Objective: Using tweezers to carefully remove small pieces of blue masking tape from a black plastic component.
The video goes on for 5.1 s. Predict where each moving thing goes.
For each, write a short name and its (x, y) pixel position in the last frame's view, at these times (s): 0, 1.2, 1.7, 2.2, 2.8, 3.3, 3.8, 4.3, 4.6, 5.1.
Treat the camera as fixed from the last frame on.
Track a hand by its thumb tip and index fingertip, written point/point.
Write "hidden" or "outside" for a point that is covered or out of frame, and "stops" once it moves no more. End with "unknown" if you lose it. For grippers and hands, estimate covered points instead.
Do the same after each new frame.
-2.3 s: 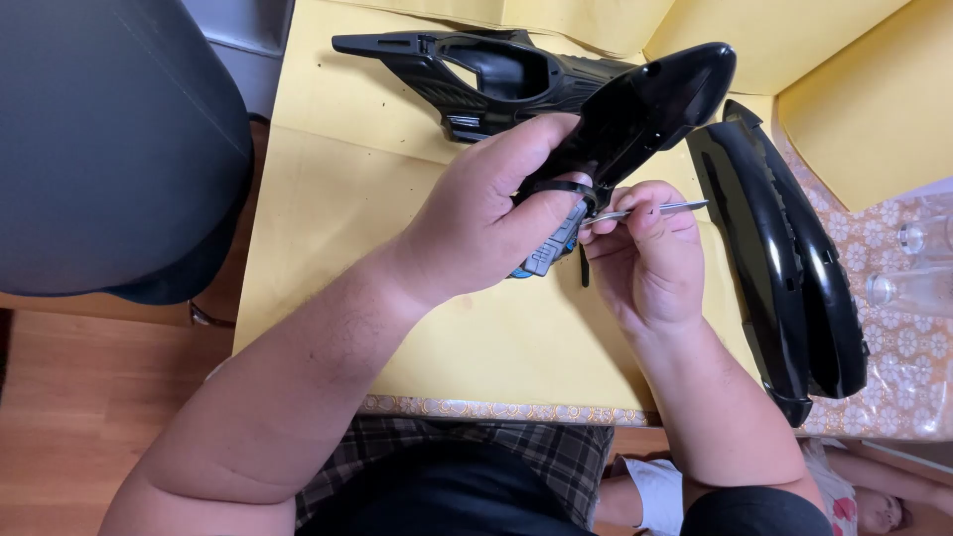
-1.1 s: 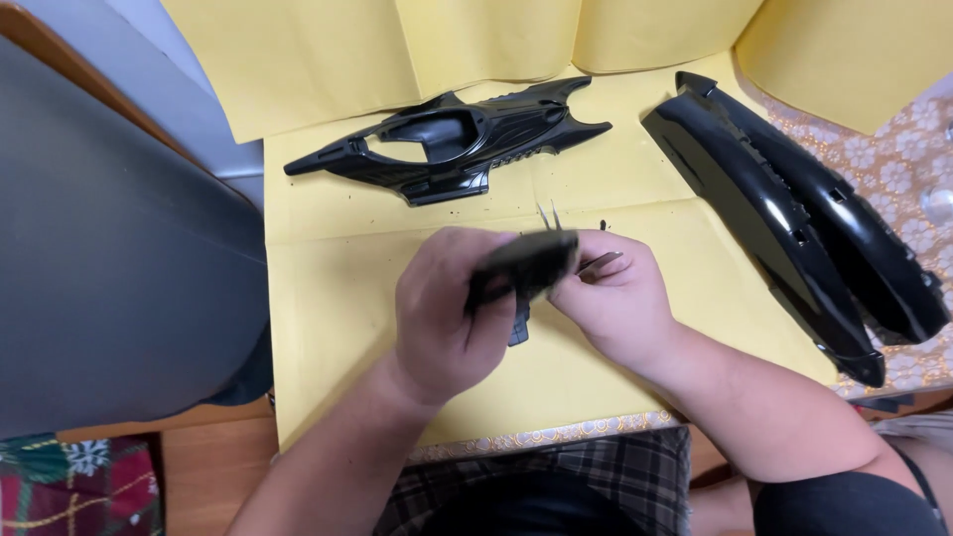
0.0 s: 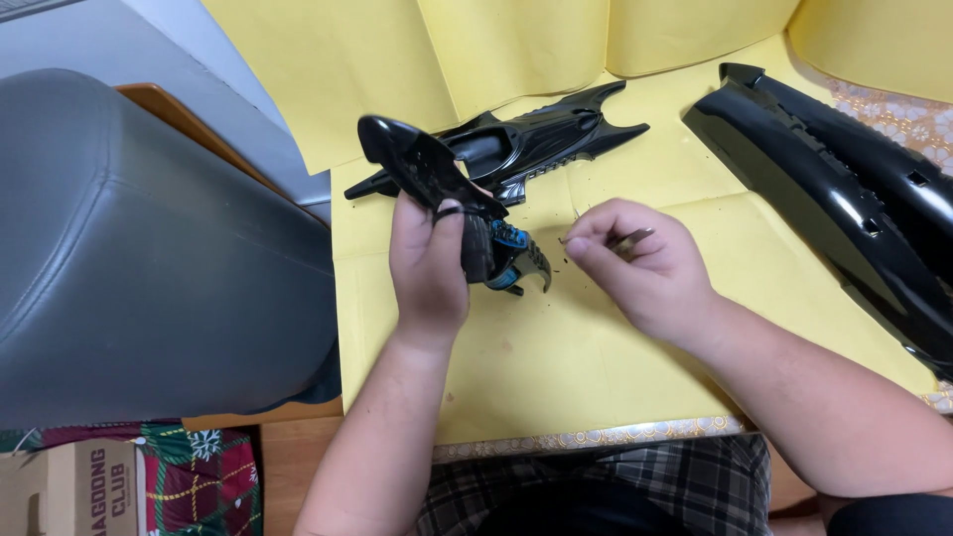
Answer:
black plastic claw-shaped part with blue tape: (474, 223) (522, 211) (523, 225) (527, 228) (527, 229) (524, 229) (521, 228) (499, 214) (504, 214) (520, 222)
silver curved-tip tweezers: (616, 241) (672, 184) (614, 240) (615, 234) (615, 219) (606, 217) (605, 257) (562, 259) (571, 266) (576, 243)
left hand: (456, 203)/(456, 177) (521, 248)/(508, 156) (506, 261)/(528, 170) (506, 263)/(530, 176) (510, 264)/(531, 179) (511, 268)/(534, 182) (493, 242)/(532, 173) (461, 234)/(516, 164) (488, 236)/(516, 166) (492, 222)/(518, 174)
right hand: (574, 244)/(571, 248) (689, 143)/(639, 190) (605, 255)/(596, 239) (607, 241)/(597, 238) (608, 223)/(598, 222) (604, 212)/(594, 218) (595, 263)/(585, 257) (550, 269)/(556, 275) (554, 287)/(559, 280) (540, 272)/(568, 267)

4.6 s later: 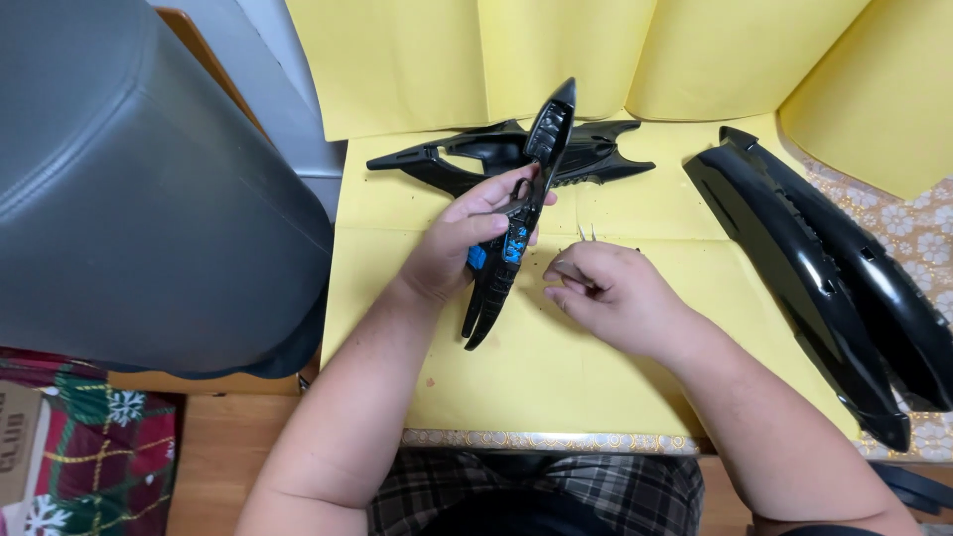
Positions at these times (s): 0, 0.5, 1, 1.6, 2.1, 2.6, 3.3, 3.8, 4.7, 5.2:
black plastic claw-shaped part with blue tape: (521, 211) (530, 224) (550, 225) (546, 196) (527, 212) (521, 195) (531, 207) (533, 220) (535, 211) (533, 212)
silver curved-tip tweezers: (572, 272) (579, 253) (576, 233) (657, 218) (616, 228) (578, 247) (628, 249) (630, 259) (634, 254) (634, 251)
left hand: (506, 227)/(539, 171) (506, 218)/(535, 180) (552, 283)/(551, 185) (543, 247)/(547, 148) (528, 238)/(532, 166) (520, 226)/(520, 153) (512, 212)/(533, 165) (510, 210)/(550, 162) (514, 216)/(531, 159) (508, 234)/(522, 157)
right hand: (552, 289)/(558, 283) (541, 273)/(568, 273) (559, 231)/(570, 263) (654, 171)/(631, 212) (623, 211)/(607, 221) (568, 256)/(565, 250) (615, 252)/(597, 243) (619, 261)/(615, 251) (621, 250)/(613, 247) (620, 246)/(611, 244)

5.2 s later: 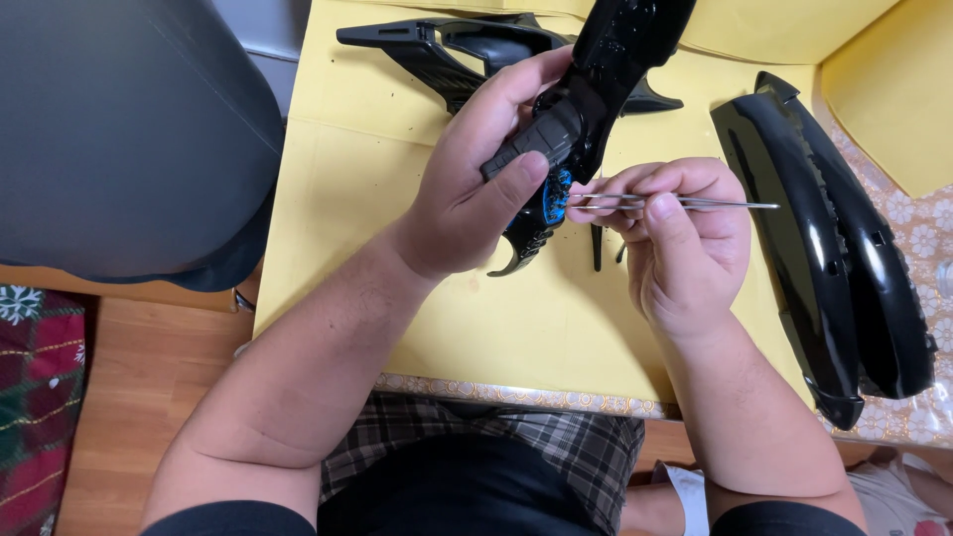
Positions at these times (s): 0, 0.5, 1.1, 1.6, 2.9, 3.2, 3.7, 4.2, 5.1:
black plastic claw-shaped part with blue tape: (570, 131) (575, 137) (574, 142) (580, 147) (587, 151) (571, 133) (578, 128) (572, 132) (570, 152)
silver curved-tip tweezers: (673, 203) (673, 202) (671, 200) (664, 200) (651, 192) (663, 193) (667, 191) (675, 195) (665, 235)
left hand: (537, 156)/(564, 52) (541, 165)/(570, 58) (542, 173)/(575, 64) (550, 183)/(575, 77) (567, 183)/(584, 80) (554, 154)/(562, 60) (554, 148)/(568, 61) (545, 134)/(572, 65) (553, 136)/(587, 84)
right hand: (657, 194)/(645, 190) (654, 192)/(644, 192) (652, 192)/(646, 193) (645, 193)/(636, 191) (634, 188)/(625, 193) (645, 187)/(636, 184) (649, 181)/(637, 180) (661, 189)/(650, 184) (631, 229)/(637, 211)

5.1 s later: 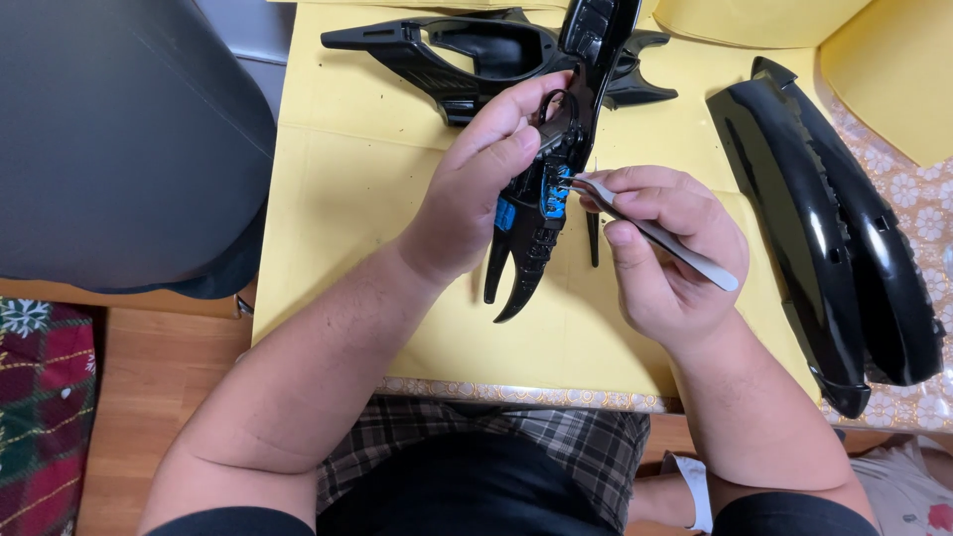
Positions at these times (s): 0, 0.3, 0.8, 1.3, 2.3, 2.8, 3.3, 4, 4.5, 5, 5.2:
silver curved-tip tweezers: (654, 231) (646, 236) (640, 238) (636, 237) (659, 231) (659, 237) (658, 240) (643, 249) stops
left hand: (538, 134)/(572, 79) (535, 131)/(572, 81) (532, 127)/(574, 82) (532, 129)/(573, 82) (532, 134)/(586, 84) (531, 132)/(585, 92) (529, 134)/(588, 93) (529, 137)/(582, 83) stops
right hand: (620, 226)/(625, 207) (612, 228)/(620, 211) (611, 228)/(616, 210) (606, 229)/(612, 211) (633, 232)/(635, 212) (634, 239)/(636, 216) (634, 241)/(634, 219) (615, 245)/(618, 224) stops

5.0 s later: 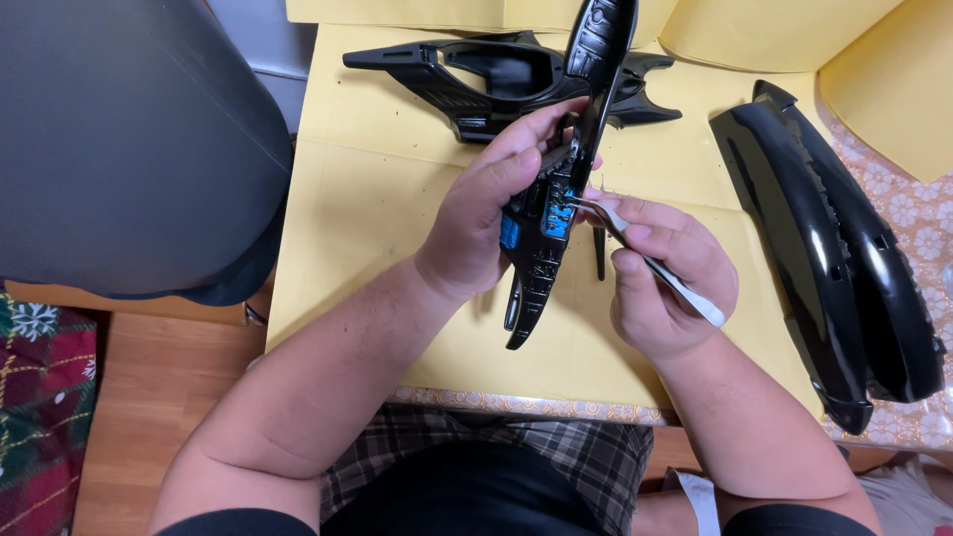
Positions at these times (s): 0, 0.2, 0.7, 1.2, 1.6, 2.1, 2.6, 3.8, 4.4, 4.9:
black plastic claw-shaped part with blue tape: (566, 171) (566, 172) (564, 172) (564, 173) (563, 173) (565, 173) (566, 172) (562, 167) (571, 154) (572, 151)
silver curved-tip tweezers: (649, 258) (649, 257) (645, 259) (649, 258) (647, 258) (648, 259) (645, 258) (644, 257) (693, 245) (685, 200)
left hand: (540, 155)/(586, 103) (542, 154)/(588, 104) (540, 154)/(586, 106) (538, 154)/(586, 108) (539, 153)/(586, 110) (541, 154)/(586, 107) (540, 155)/(583, 108) (537, 150)/(578, 102) (556, 162)/(576, 84) (574, 187)/(560, 79)
right hand: (626, 256)/(630, 237) (626, 254)/(628, 236) (622, 256)/(627, 235) (629, 251)/(628, 237) (626, 255)/(628, 235) (624, 254)/(628, 236) (623, 254)/(626, 234) (622, 252)/(625, 234) (695, 255)/(682, 222) (684, 191)/(658, 188)

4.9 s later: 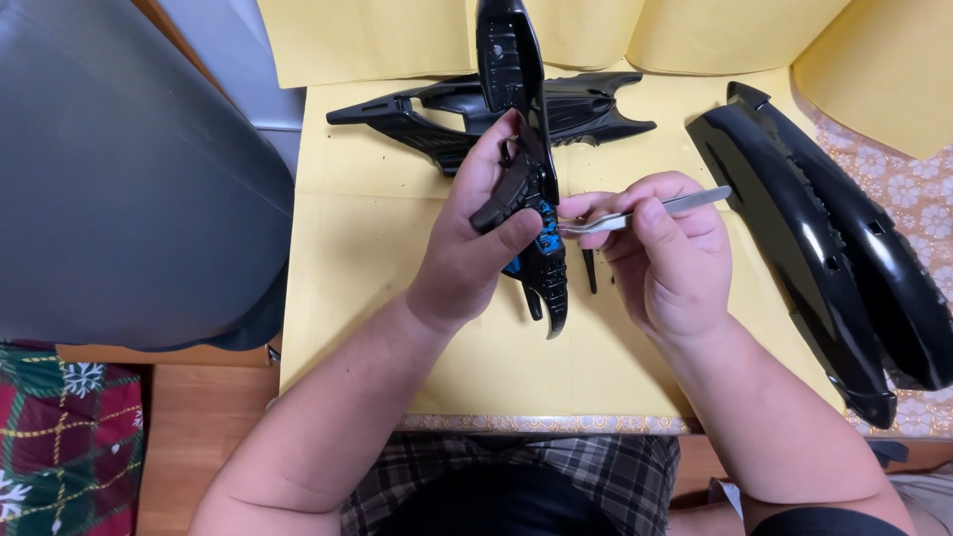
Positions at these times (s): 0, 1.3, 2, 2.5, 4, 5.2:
silver curved-tip tweezers: (646, 213) (660, 235) (644, 259) (632, 277) (618, 284) (609, 290)
left hand: (533, 214)/(519, 113) (531, 211)/(529, 116) (529, 213)/(533, 117) (528, 215)/(532, 120) (531, 214)/(532, 122) (534, 217)/(539, 125)
right hand: (643, 205)/(621, 204) (634, 243)/(631, 223) (616, 260)/(612, 242) (607, 268)/(607, 256) (601, 275)/(597, 263) (595, 267)/(572, 236)

